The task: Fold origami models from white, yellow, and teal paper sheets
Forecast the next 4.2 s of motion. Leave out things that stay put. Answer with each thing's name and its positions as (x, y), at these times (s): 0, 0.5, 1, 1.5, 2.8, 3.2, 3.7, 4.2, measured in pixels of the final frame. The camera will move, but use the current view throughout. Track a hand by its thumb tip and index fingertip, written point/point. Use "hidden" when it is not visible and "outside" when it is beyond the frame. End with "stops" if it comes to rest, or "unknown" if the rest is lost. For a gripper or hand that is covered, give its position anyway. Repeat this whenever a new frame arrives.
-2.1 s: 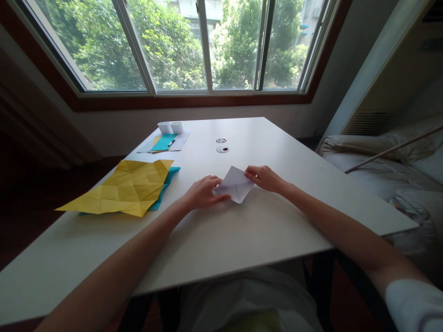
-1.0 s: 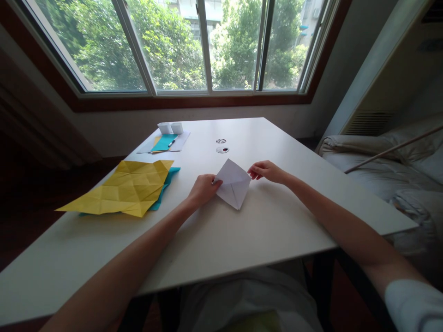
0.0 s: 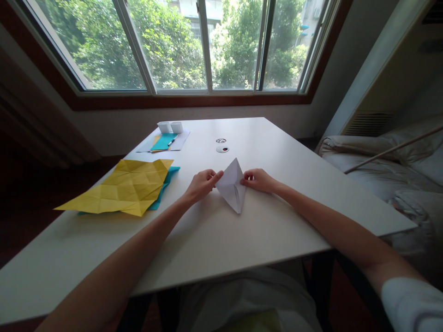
white folded origami paper: (233, 185) (234, 186) (235, 189) (234, 188) (234, 177) (211, 165) (232, 187) (218, 188)
left hand: (224, 172)/(218, 183) (226, 189)/(230, 188) (228, 193)/(232, 184) (227, 184)/(225, 180) (230, 180)/(228, 179) (205, 166)/(204, 168) (224, 185)/(228, 187) (214, 173)/(219, 169)
right hand: (242, 182)/(244, 184) (241, 184)/(240, 180) (240, 191)/(235, 182) (239, 191)/(234, 180) (239, 174)/(241, 170) (239, 177)/(239, 175) (243, 178)/(240, 177) (239, 190)/(232, 192)

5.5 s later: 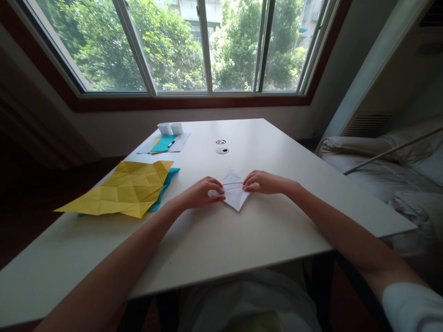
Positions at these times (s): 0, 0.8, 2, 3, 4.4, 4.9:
left hand: (224, 201)/(226, 196) (223, 195)/(225, 196) (217, 181)/(215, 184) (219, 182)/(218, 182) (223, 183)/(226, 178) (226, 187)/(229, 185)

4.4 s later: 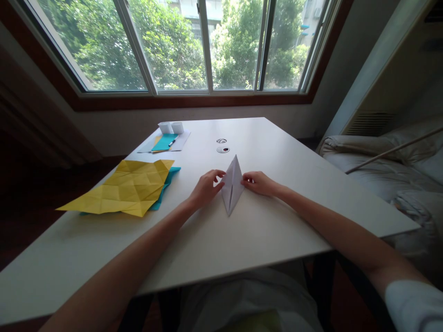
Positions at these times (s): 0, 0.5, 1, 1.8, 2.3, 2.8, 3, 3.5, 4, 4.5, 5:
white folded origami paper: (232, 184) (234, 189) (236, 193) (232, 186) (235, 182) (232, 184) (232, 186) (233, 188) stops
left hand: (224, 182)/(226, 177) (226, 186)/(230, 184) (234, 201)/(233, 178) (225, 189)/(224, 184) (224, 191)/(220, 179) (221, 192)/(219, 192) (223, 198)/(220, 195) (228, 196)/(230, 193) (228, 191)/(229, 194) (229, 190)/(234, 192) (227, 183)/(229, 180)
right hand: (243, 183)/(243, 186) (241, 183)/(237, 183) (242, 206)/(232, 181) (242, 192)/(240, 189) (249, 184)/(243, 183) (247, 183)/(243, 182) (245, 186)/(243, 182) (242, 196)/(238, 190) (240, 192)/(238, 190) (239, 188)/(237, 186) (237, 185)/(235, 179)

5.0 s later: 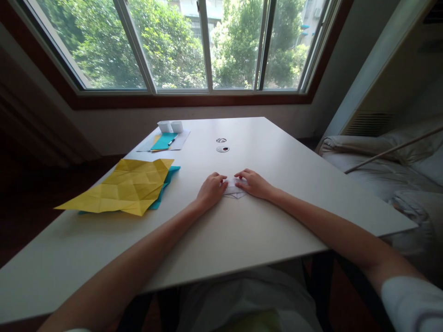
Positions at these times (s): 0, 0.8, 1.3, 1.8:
left hand: (227, 182)/(229, 179) (224, 186)/(230, 187) (230, 188)/(229, 188) (230, 194)/(225, 185)

